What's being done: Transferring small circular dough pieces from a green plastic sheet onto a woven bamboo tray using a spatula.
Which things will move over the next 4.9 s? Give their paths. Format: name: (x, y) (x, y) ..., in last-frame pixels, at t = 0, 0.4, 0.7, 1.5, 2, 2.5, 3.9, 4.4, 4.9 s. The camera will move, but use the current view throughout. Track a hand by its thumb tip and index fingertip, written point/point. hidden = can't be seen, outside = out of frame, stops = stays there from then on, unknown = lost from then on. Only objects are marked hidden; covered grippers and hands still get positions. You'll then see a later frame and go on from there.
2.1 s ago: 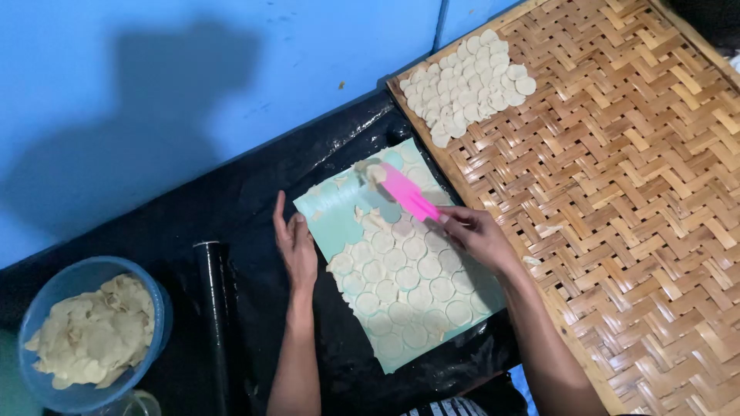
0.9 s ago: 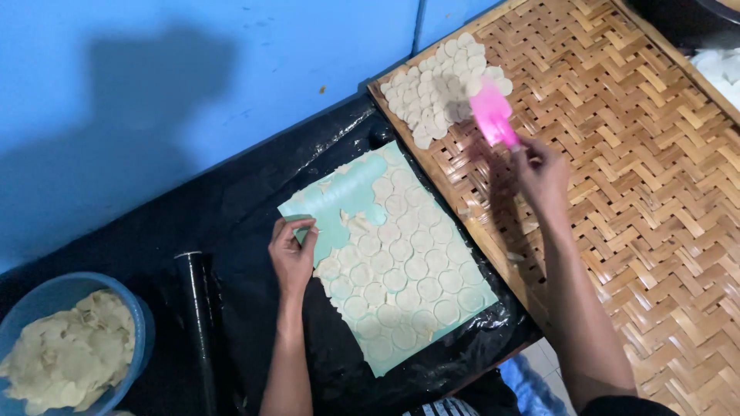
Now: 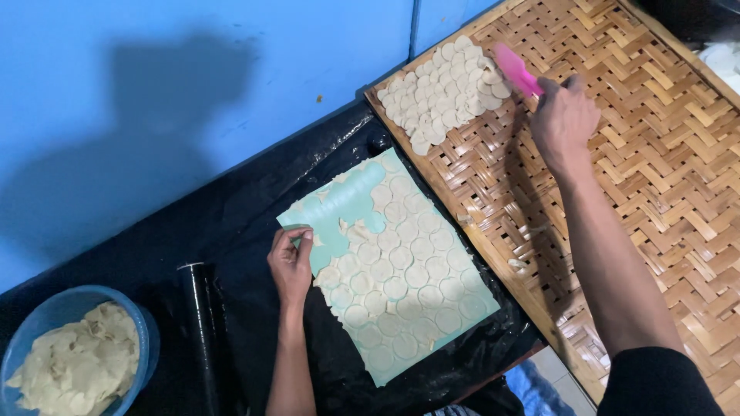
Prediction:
pink plastic spatula: (520, 74) (513, 76) (517, 82) (418, 206) (416, 205) (411, 204) (341, 234) (346, 235) (353, 242)
small round dough piece: (382, 195) (382, 195) (382, 195) (382, 195) (382, 195) (378, 194) (307, 221) (303, 240) (313, 236)
left hand: (309, 234)/(310, 232) (306, 234)/(307, 227) (303, 233)/(303, 225) (282, 233)/(282, 216) (282, 232)/(283, 217) (283, 233)/(284, 217) (311, 238)/(305, 236) (312, 242)/(305, 233) (319, 246)/(310, 251)
right hand: (547, 95)/(538, 79) (537, 103)/(534, 86) (540, 112)/(539, 94) (447, 230)/(448, 214) (451, 229)/(445, 211) (447, 228)/(441, 210) (377, 250)/(371, 241) (380, 256)/(373, 250) (392, 270)/(387, 252)

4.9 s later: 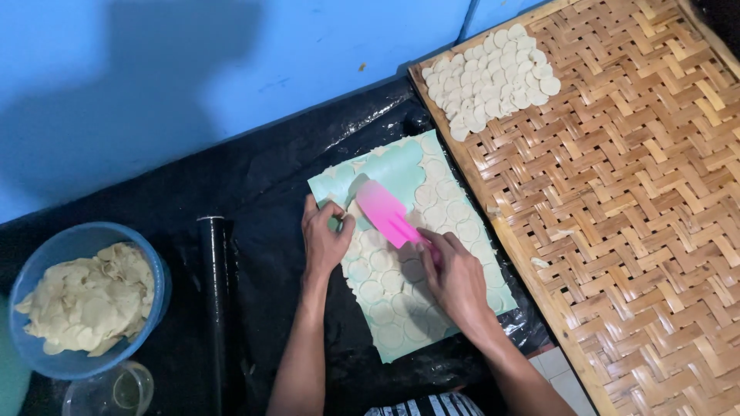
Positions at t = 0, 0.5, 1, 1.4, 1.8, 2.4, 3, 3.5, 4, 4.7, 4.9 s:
pink plastic spatula: (388, 216) (386, 225) (403, 227) (396, 222) (391, 222) (383, 221) (390, 208) (390, 235) (390, 230) (406, 212) (400, 214)
small round dough piece: (346, 205) (358, 202) (358, 202) (358, 202) (357, 203) (353, 201) (367, 183) (356, 221) (355, 215) (355, 198) (355, 198)
left hand: (350, 216)/(341, 219) (350, 212)/(339, 212) (341, 203)/(335, 208) (342, 206)/(332, 200) (337, 203)/(332, 199) (337, 202)/(339, 195) (346, 209)/(340, 206) (347, 212)/(343, 190) (353, 218)/(346, 194) (351, 209)/(344, 199) (351, 209)/(344, 199)
right hand: (424, 249)/(420, 231) (419, 261)/(414, 236) (432, 261)/(434, 242) (424, 251)/(424, 234) (422, 250)/(419, 233) (415, 248)/(409, 242) (422, 243)/(414, 235) (429, 258)/(420, 246) (427, 257)/(419, 246) (439, 244)/(435, 232) (434, 245)/(431, 229)

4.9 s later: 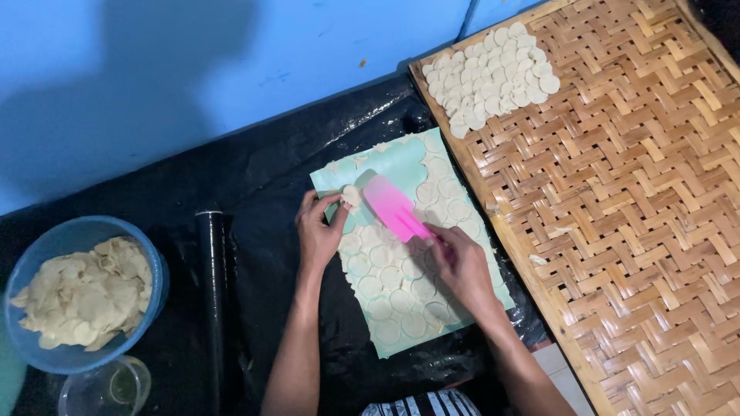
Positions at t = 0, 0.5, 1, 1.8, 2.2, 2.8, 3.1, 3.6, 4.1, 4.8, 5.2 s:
pink plastic spatula: (397, 210) (382, 237) (382, 224) (382, 215) (386, 228) (385, 230) (384, 226) (416, 197) (552, 80) (555, 49) (568, 37)
small round dough piece: (351, 195) (351, 201) (355, 200) (340, 200) (348, 208) (359, 207) (360, 202) (401, 168) (557, 40) (545, 15) (532, 21)
left hand: (347, 205)/(340, 196) (347, 207)/(341, 197) (350, 211)/(344, 204) (354, 214)/(349, 206) (355, 222)/(354, 214) (356, 219)/(346, 220) (357, 214)/(347, 216) (356, 211)/(355, 205) (354, 207)/(349, 203) (353, 205)/(345, 205) (341, 200)/(334, 183)
right hand: (430, 242)/(427, 225) (418, 258)/(417, 248) (415, 250)/(410, 242) (412, 246)/(405, 240) (419, 249)/(417, 242) (414, 248)/(413, 242) (414, 246)/(407, 250) (440, 233)/(439, 225) (556, 122)/(556, 108) (553, 72)/(556, 66) (571, 76)/(569, 68)

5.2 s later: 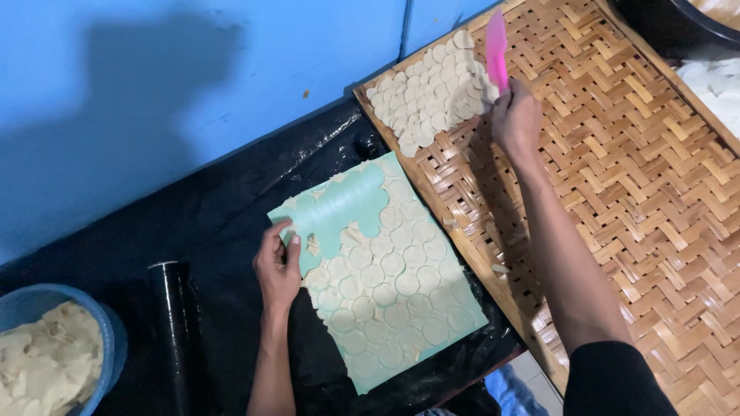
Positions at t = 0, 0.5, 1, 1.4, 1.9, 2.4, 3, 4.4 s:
pink plastic spatula: (497, 55) (428, 209) (405, 212) (402, 209) (402, 211) (403, 211) (399, 201) (476, 95)
green plastic sheet with cut dough: (377, 272) (354, 267) (347, 270) (341, 271) stops
small round dough piece: hidden (370, 191) (370, 191) (370, 191) (370, 191) (370, 191) (368, 174) (479, 53)
left hand: (295, 237)/(286, 220) (256, 240)/(249, 223) (250, 240)/(254, 228) (252, 239)/(256, 227) stops
right hand: (505, 92)/(503, 84) (457, 247)/(457, 232) (438, 248)/(431, 223) (438, 241)/(431, 221) (439, 239)/(426, 228) (440, 241)/(435, 223) (437, 233)/(424, 222) (501, 137)/(503, 114)

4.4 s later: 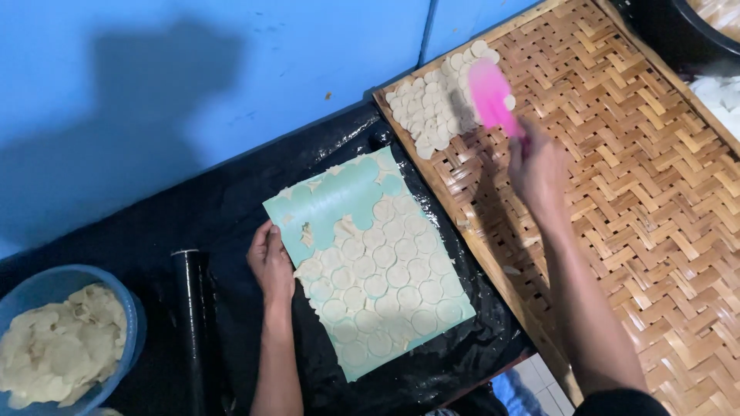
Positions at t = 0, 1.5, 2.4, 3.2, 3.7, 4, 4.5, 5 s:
pink plastic spatula: (494, 99) (393, 183) (527, 87) (512, 111) (426, 222) (400, 219) (382, 194) (399, 221)
left hand: (274, 229)/(279, 218) (259, 229)/(264, 221) (256, 233)/(260, 224) stops
right hand: (518, 140)/(520, 118) (422, 214)/(421, 202) (545, 113)/(548, 103) (548, 145)/(548, 129) (467, 253)/(464, 232) (434, 248)/(433, 230) (420, 219)/(415, 203) (436, 243)/(435, 225)

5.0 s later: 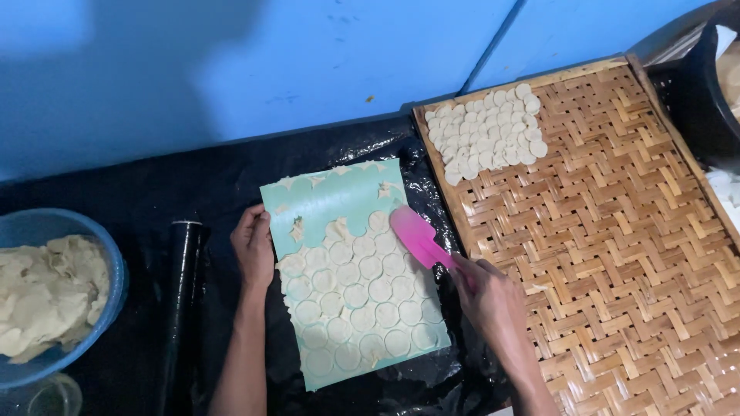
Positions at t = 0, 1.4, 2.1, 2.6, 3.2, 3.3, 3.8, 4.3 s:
pink plastic spatula: (421, 240) (412, 231) (347, 238) (354, 224) (514, 185) (551, 165) (562, 145) (579, 139)
small round dough piece: (399, 216) (387, 206) (318, 211) (329, 191) (507, 150) (544, 131) (551, 118) (550, 118)
left hand: (265, 214)/(271, 207) (266, 215)/(273, 207) (299, 228)/(297, 215) (302, 227)/(299, 225) (301, 225)/(297, 224) stops
right hand: (454, 271)/(455, 252) (444, 271)/(442, 261) (381, 270)/(377, 258) (382, 265)/(380, 249) (529, 229)/(533, 219) (560, 206)/(566, 195) (571, 171)/(575, 164) (589, 174)/(588, 154)

